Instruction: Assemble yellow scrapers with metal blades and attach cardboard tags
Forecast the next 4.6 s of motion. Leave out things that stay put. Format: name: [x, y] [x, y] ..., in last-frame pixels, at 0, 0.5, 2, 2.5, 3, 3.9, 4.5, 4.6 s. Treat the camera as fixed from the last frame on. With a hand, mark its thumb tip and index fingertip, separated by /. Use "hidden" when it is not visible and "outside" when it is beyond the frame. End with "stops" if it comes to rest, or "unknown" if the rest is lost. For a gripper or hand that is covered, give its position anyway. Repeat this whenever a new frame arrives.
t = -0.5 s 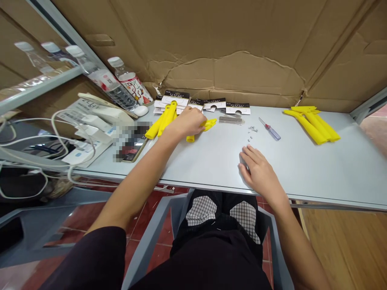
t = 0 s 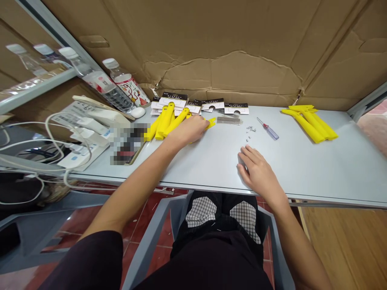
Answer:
yellow scraper handle: [306, 126] [306, 126] [306, 126] [306, 126] [297, 124] [282, 123] [232, 157] [232, 157]
yellow scraper with cardboard tag: [194, 129] [199, 131] [186, 126] hidden hidden hidden [185, 126] [185, 126]
clear bag with cardboard tag: [236, 109] [236, 109] [236, 109] [256, 109] stops
clear bag with cardboard tag: [213, 106] [213, 106] [213, 106] [238, 108] [238, 111] [229, 107] stops
right hand: [240, 164]/[235, 156] [240, 164]/[236, 155] [239, 164]/[236, 156] [240, 164]/[236, 155] [283, 133]/[281, 129] [277, 126]/[285, 123] [244, 130]/[249, 133] [249, 123]/[254, 127]

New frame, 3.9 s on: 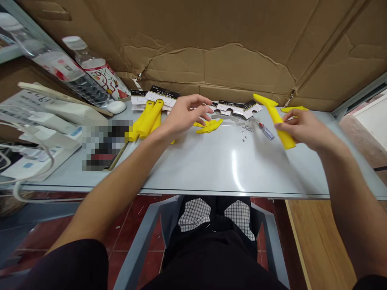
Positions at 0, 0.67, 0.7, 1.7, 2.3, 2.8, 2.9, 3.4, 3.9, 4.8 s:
yellow scraper handle: [278, 122] [230, 159] [230, 159] [230, 159] [230, 159] [230, 159] [230, 159] [230, 159] [230, 159] [233, 157]
metal scraper blade: hidden hidden hidden [230, 125] [230, 125] [230, 125] [230, 125] [230, 126] [230, 126] [234, 111]
left hand: [208, 108]/[214, 105] [213, 130]/[215, 129] [212, 128]/[214, 127] [217, 130]/[219, 128] [218, 139]/[220, 130] [215, 137]/[220, 132] [215, 137]/[221, 132] [216, 137]/[222, 132] [216, 137]/[219, 128] [221, 130]/[222, 127]
right hand: [274, 126]/[280, 122] [241, 130]/[246, 133] [246, 123]/[250, 126] [252, 119]/[244, 117] [252, 127]/[247, 127] [242, 124]/[240, 122] [242, 124]/[240, 125] [243, 125]/[240, 126] [244, 125]/[241, 126] [242, 119]/[244, 122]

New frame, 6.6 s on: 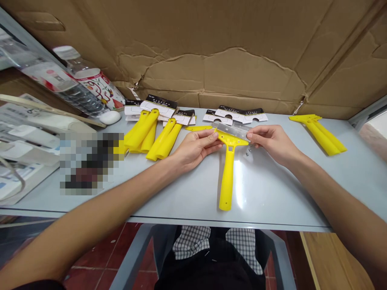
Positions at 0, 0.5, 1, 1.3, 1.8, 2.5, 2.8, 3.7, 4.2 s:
yellow scraper handle: [228, 170] [231, 173] [231, 174] [230, 176] [229, 177] [235, 176] [234, 174] [226, 175] [223, 180]
metal scraper blade: [231, 130] [230, 135] [230, 136] [229, 138] [228, 139] [230, 138] [232, 135] [229, 136] [229, 140]
left hand: [219, 134]/[223, 133] [222, 135]/[225, 134] [222, 136]/[224, 135] [221, 137]/[222, 138] [220, 138]/[219, 139] [221, 137]/[221, 138] [222, 136]/[222, 137] [223, 133]/[224, 135] [229, 140]/[228, 141]
right hand: [243, 136]/[246, 138] [238, 139]/[243, 141] [237, 139]/[243, 141] [238, 141]/[242, 142] [238, 142]/[240, 138] [239, 141]/[245, 140] [243, 140]/[247, 138] [241, 144]/[241, 144] [239, 146]/[235, 144]

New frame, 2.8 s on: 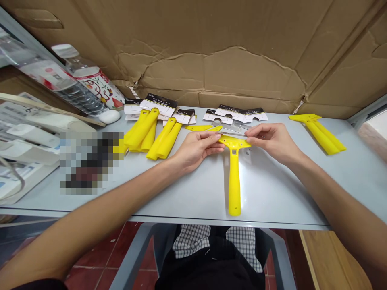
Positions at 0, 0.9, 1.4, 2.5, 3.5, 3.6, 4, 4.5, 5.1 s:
yellow scraper handle: [234, 173] [226, 174] [223, 179] [227, 174] [237, 173] [238, 174] [237, 176] [237, 176] [232, 178]
metal scraper blade: [233, 135] [229, 136] [229, 140] [246, 132] [232, 134] [232, 136] [232, 138] stops
left hand: [222, 135]/[223, 137] [224, 133]/[224, 135] [230, 139]/[228, 140] [225, 136]/[222, 135] [226, 140]/[224, 137] [227, 141]/[226, 137] [227, 140]/[223, 137] [227, 140]/[225, 137] [223, 139]/[222, 141]
right hand: [244, 139]/[248, 137] [241, 143]/[241, 144] [239, 145]/[235, 144] [250, 128]/[259, 126] [239, 134]/[245, 136] [241, 134]/[245, 135] [239, 135]/[244, 138] [239, 137]/[245, 137] [236, 138]/[241, 138]

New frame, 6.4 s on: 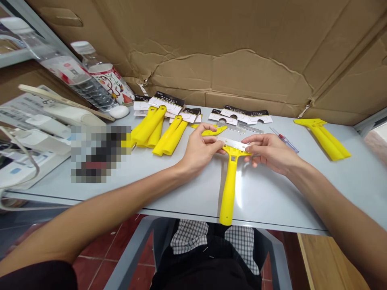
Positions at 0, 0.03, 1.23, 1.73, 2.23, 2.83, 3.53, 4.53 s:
yellow scraper handle: [230, 183] [230, 183] [236, 182] [242, 184] [243, 171] [241, 175] stops
metal scraper blade: [233, 144] [233, 144] [235, 143] [237, 142] [242, 135] [237, 138] [237, 140] [245, 141]
yellow blade cover plate: [215, 131] [215, 131] [215, 131] [215, 131] [214, 131] [218, 130] [219, 125] [235, 136]
left hand: [226, 143]/[215, 132] [226, 142]/[215, 132] [224, 141]/[218, 135] [226, 141]/[220, 133] [211, 128]/[210, 125] [213, 132]/[217, 130] [216, 120]/[211, 119] [225, 128]/[219, 126]
right hand: [242, 151]/[241, 144] [242, 151]/[241, 143] [243, 146]/[244, 140] [245, 145]/[246, 139] [252, 141]/[253, 134] [249, 142]/[249, 138] stops

